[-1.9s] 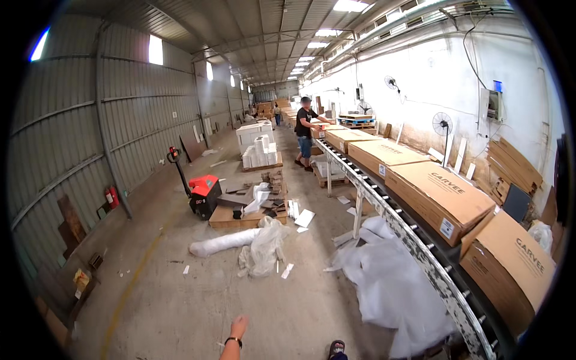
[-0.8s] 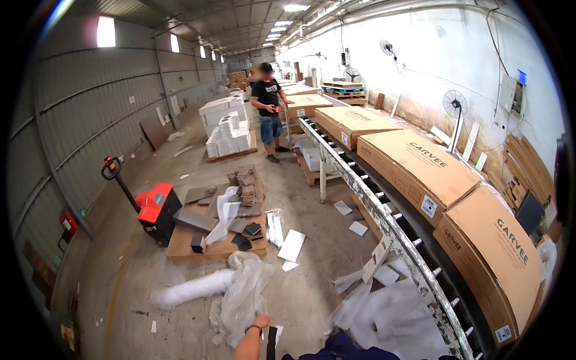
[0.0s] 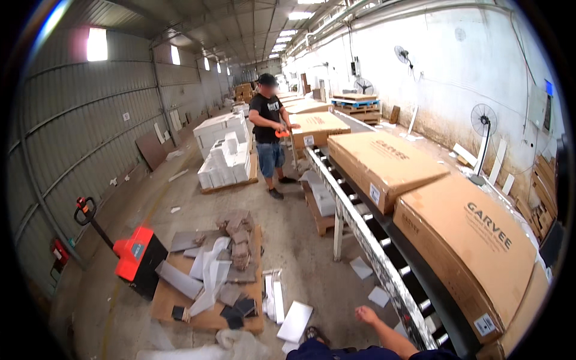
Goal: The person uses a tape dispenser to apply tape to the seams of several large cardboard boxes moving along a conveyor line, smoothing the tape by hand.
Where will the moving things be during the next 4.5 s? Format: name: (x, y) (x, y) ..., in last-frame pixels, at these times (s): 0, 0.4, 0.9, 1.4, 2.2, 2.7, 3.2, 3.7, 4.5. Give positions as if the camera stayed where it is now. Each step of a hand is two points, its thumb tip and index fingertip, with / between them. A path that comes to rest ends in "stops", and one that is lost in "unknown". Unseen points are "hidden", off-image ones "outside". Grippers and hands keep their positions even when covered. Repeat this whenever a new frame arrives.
orange and blue tape dispenser: (283, 134) (283, 134) (283, 134) (283, 134) (283, 134) (283, 134) (283, 134) (287, 106) (294, 126)
left hand: (270, 351)/(274, 352) (281, 272)/(285, 273) (286, 237)/(289, 240) (266, 213)/(268, 216) (263, 169)/(264, 172) (257, 162)/(258, 164) (280, 130)/(278, 129) (283, 106)/(285, 106) (292, 126)/(292, 129)
right hand: (358, 313)/(355, 314) (367, 304)/(366, 308) (337, 217)/(335, 219) (295, 144)/(293, 145) (279, 92)/(281, 91) (304, 118)/(304, 118) (308, 120)/(307, 121) (306, 121)/(306, 121) (291, 123)/(298, 123)

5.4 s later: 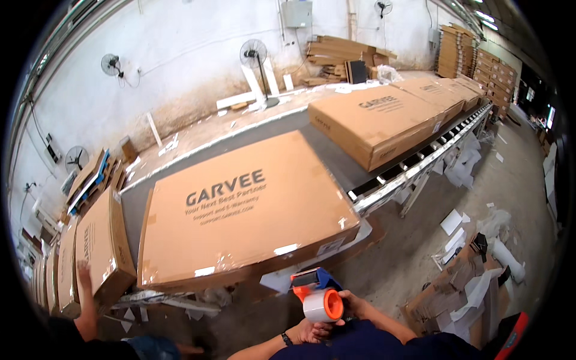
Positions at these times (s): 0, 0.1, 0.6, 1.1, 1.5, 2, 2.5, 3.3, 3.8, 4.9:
orange and blue tape dispenser: (319, 295) (364, 269) (411, 253) (377, 196) (367, 189) (414, 235) (410, 224) (372, 270) (337, 254) (370, 249)
left hand: (328, 305)/(346, 319) (349, 285)/(360, 300) (353, 212)/(338, 195) (347, 211)/(340, 193) (348, 210)/(345, 193) (359, 224)/(357, 207) (342, 212)/(349, 209) (339, 208)/(343, 209) (344, 208)/(347, 208) (340, 209)/(342, 210)
right hand: (342, 293)/(323, 298) (380, 271)/(362, 271) (424, 248)/(413, 244) (386, 189)/(377, 186) (379, 177)/(367, 184) (426, 227)/(415, 229) (425, 222)/(415, 219) (377, 280)/(369, 268) (330, 264)/(318, 259) (372, 256)/(362, 247)

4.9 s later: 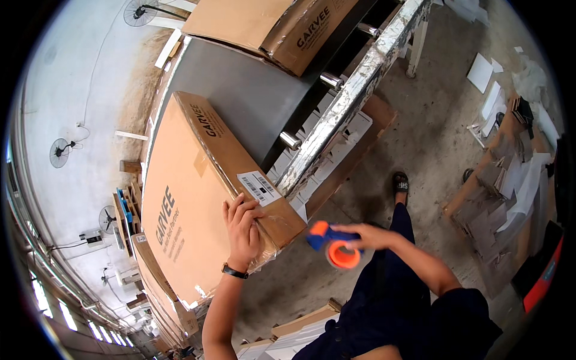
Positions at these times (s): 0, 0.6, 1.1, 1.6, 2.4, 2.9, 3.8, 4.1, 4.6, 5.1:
orange and blue tape dispenser: (335, 245) (297, 257) (426, 165) (271, 105) (181, 105) (185, 95) (232, 111) (244, 114) (261, 108) (251, 176)
large GARVEE cardboard box: (198, 202) (191, 205) (172, 219) (174, 222) (179, 224) (181, 224) (179, 236) (174, 235) (180, 235) (171, 241)
left hand: (254, 224)/(263, 216) (256, 217)/(264, 209) (304, 224)/(292, 215) (247, 161)/(224, 143) (237, 259)/(232, 270) (239, 270)/(237, 278) (221, 323)/(222, 312) (249, 335)/(253, 334) (233, 321)/(239, 326) (224, 324)/(220, 333)
right hand: (344, 249)/(332, 227) (294, 260)/(292, 247) (439, 153)/(419, 163) (281, 81)/(269, 100) (176, 96)/(184, 110) (178, 86)/(188, 101) (233, 91)/(226, 109) (250, 99)/(240, 110) (253, 115)/(255, 120) (255, 172)/(254, 173)

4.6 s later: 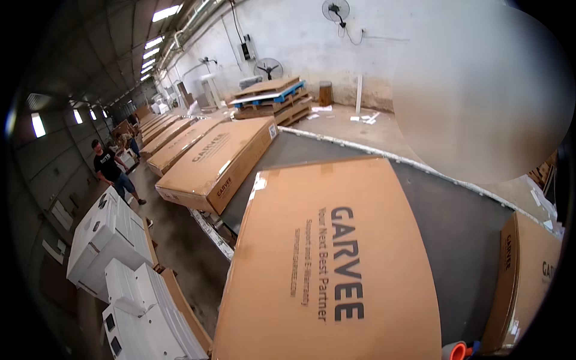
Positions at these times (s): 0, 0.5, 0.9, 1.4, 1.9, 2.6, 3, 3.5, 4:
orange and blue tape dispenser: (459, 351) (406, 349) outside (385, 358) outside outside (384, 358) outside outside
large GARVEE cardboard box: (328, 265) (321, 257) (344, 275) (352, 272) (350, 282) (349, 277) (359, 277) (363, 282) (310, 246)
left hand: (222, 337)/(210, 332) (207, 314)/(190, 306) outside/(366, 354) outside/(363, 354) outside/(364, 348) outside/(368, 350) outside/(368, 350) outside/(367, 348) (184, 313)/(178, 305)
right hand: (457, 349)/(448, 338) (414, 359)/(405, 346) outside (397, 355)/(390, 345) outside outside (396, 354)/(389, 345) outside outside

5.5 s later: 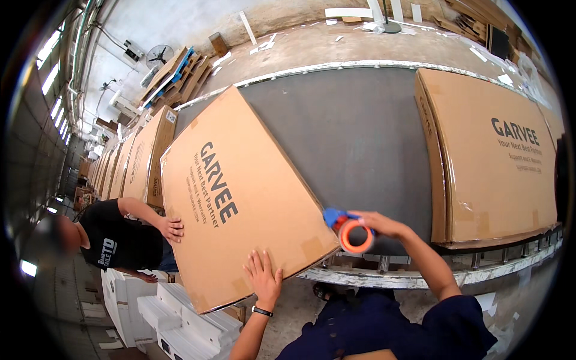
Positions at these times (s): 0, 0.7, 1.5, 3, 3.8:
orange and blue tape dispenser: (349, 230) (342, 271) (260, 308) (190, 284) outside
large GARVEE cardboard box: (232, 198) (230, 205) (203, 225) (186, 233) (205, 227)
left hand: (280, 268)/(264, 252) (207, 265)/(196, 250) (199, 261)/(195, 246) (193, 272)/(200, 268) (254, 300)/(255, 289)
right hand: (357, 222)/(348, 214) (351, 279)/(360, 263) (260, 316)/(273, 304) (184, 283)/(197, 282) outside

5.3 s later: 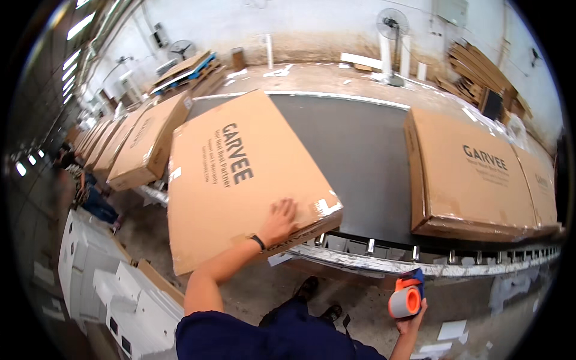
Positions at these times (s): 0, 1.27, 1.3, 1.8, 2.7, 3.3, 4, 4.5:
orange and blue tape dispenser: (407, 294) (379, 115) (377, 114) (369, 158) (353, 165) (362, 151) (301, 254) (321, 249)
large GARVEE cardboard box: (241, 178) (264, 146) (263, 146) (259, 143) (269, 137) (278, 136) (280, 137) (300, 142)
left hand: (297, 226)/(298, 207) (268, 234)/(290, 236) (280, 229)/(302, 231) (321, 211)/(336, 222) (181, 195)/(185, 206) (261, 232)/(241, 217) (260, 224)/(274, 215) (253, 222)/(268, 212)
right hand: (426, 297)/(411, 291) (387, 125)/(385, 123) (387, 117)/(383, 117) (385, 159)/(373, 156) (354, 160)/(366, 157) (376, 152)/(363, 147) (312, 271)/(300, 254) (326, 258)/(327, 254)

